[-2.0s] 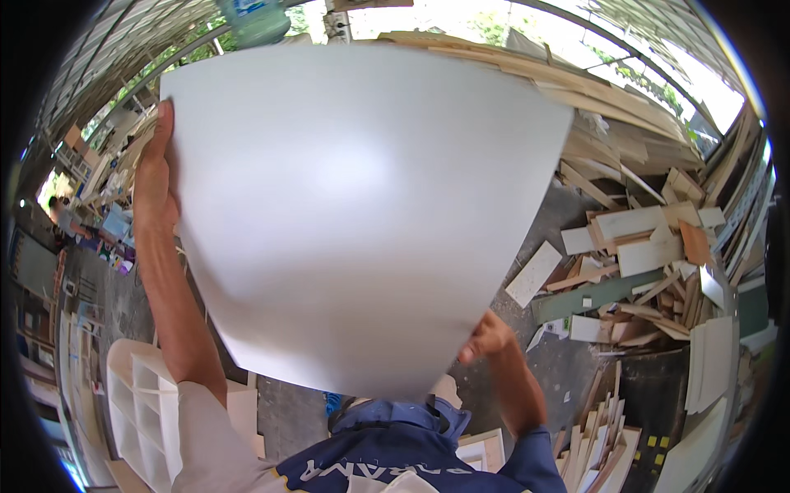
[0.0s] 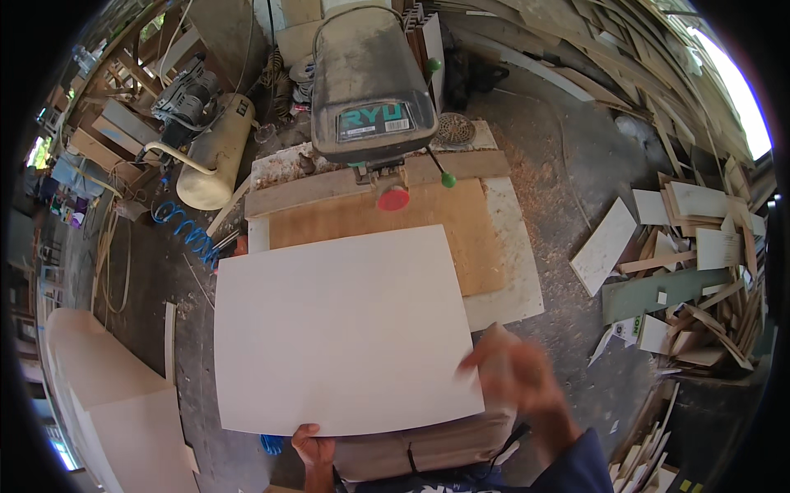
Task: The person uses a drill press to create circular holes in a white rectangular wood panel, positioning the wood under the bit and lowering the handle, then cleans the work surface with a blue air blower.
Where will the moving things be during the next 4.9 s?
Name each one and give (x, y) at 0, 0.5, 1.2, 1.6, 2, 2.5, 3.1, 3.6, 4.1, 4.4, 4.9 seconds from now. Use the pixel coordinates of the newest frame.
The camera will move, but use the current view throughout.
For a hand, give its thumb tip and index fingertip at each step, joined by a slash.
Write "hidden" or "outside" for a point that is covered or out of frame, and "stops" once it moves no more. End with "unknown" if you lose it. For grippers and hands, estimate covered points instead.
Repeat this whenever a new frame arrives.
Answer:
white rectangular wood panel: (339, 330) (345, 316) (343, 312) (353, 297) (346, 293) (334, 279) stops
drill press feed handle with green knobs: (438, 164) (438, 162) (448, 151) (440, 166) (437, 161) (429, 148) (431, 139) (427, 129) (430, 134) (428, 134) (420, 135)
left hand: (314, 428)/(306, 398) (324, 403)/(317, 378) (320, 386)/(314, 364) (315, 362)/(325, 349) (292, 363)/(304, 345) (282, 353)/(293, 335) (290, 346)/(298, 339) (281, 349)/(293, 339) (288, 344)/(300, 337) (279, 351)/(295, 333) (278, 361)/(279, 368)
right hand: (461, 423)/(443, 404) (450, 186)/(451, 166) (418, 117)/(408, 138) (450, 167)/(439, 181) (448, 171)/(445, 181) (439, 176)/(441, 188) (438, 176)/(442, 189) (432, 178)/(436, 187) (432, 178)/(438, 187) (431, 179)/(437, 188) (430, 183)/(431, 184)

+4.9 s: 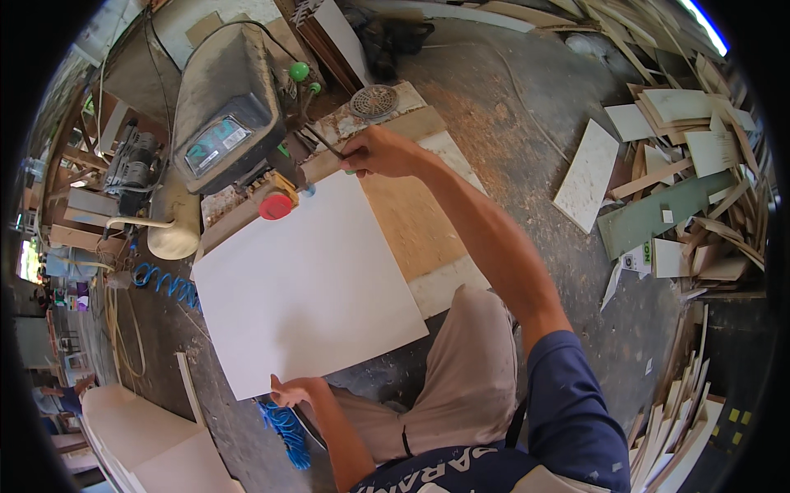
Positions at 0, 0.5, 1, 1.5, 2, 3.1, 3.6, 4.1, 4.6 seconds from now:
drill press feed handle with green knobs: (305, 123) (305, 114) (308, 124) (319, 121) (333, 110) (338, 110) (335, 110) (343, 121) (349, 106)
left hand: (271, 382)/(277, 387) (333, 277)/(302, 264) unknown
right hand: (344, 165)/(349, 166) (332, 108)/(334, 143) (322, 33)/(303, 77) (301, 44)/(292, 60) (315, 46)/(305, 55) (319, 45)/(310, 54) (319, 45)/(310, 54) (323, 45)/(313, 56) (329, 44)/(317, 53)

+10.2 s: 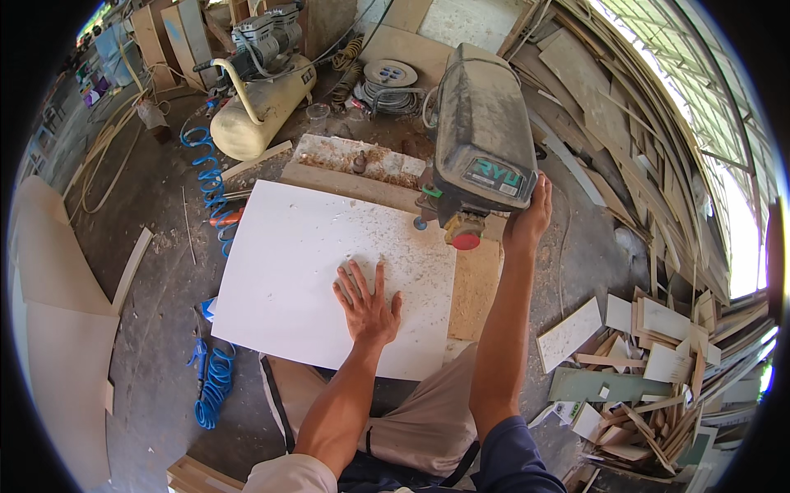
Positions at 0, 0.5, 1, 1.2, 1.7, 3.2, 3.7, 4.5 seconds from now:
drill press feed handle with green knobs: (531, 205) (523, 195) (502, 209) (528, 200) stops
right hand: (546, 178)/(533, 171) (536, 155)/(521, 150) (538, 146)/(518, 151) (539, 165)/(525, 170) (541, 174)/(524, 175) (539, 179)/(523, 179) (539, 181)/(524, 181) (538, 185)/(524, 184)

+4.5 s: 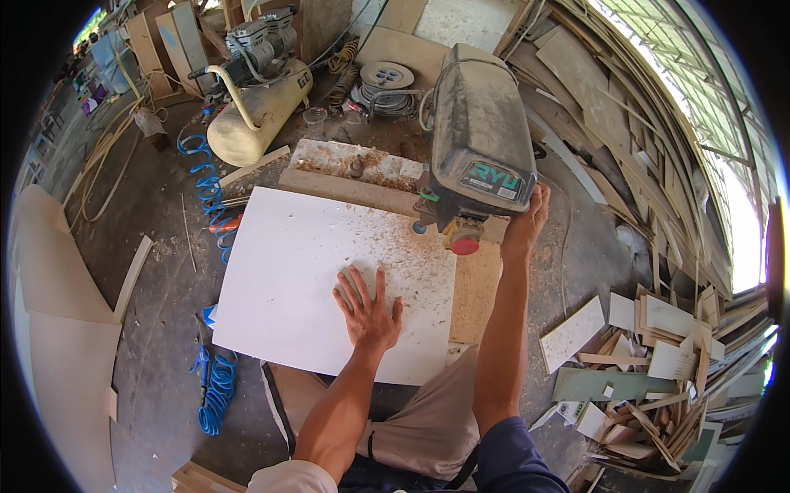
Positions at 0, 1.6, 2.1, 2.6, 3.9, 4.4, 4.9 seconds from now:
right hand: (537, 187)/(524, 185) (537, 195)/(523, 191) (536, 197)/(523, 193) (534, 199)/(521, 195) (532, 204)/(520, 195) stops

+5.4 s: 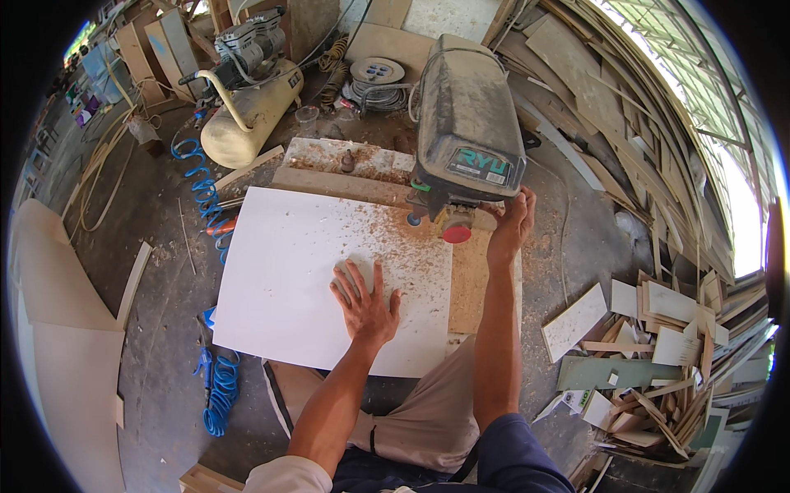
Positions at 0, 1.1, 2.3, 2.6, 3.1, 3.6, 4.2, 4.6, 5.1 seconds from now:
right hand: (523, 196)/(512, 184) (523, 199)/(512, 190) (521, 205)/(512, 194) (522, 206)/(511, 196) (521, 208)/(510, 200) (520, 210)/(509, 201) (518, 212)/(509, 202) (518, 214)/(509, 204) (529, 192)/(516, 181)

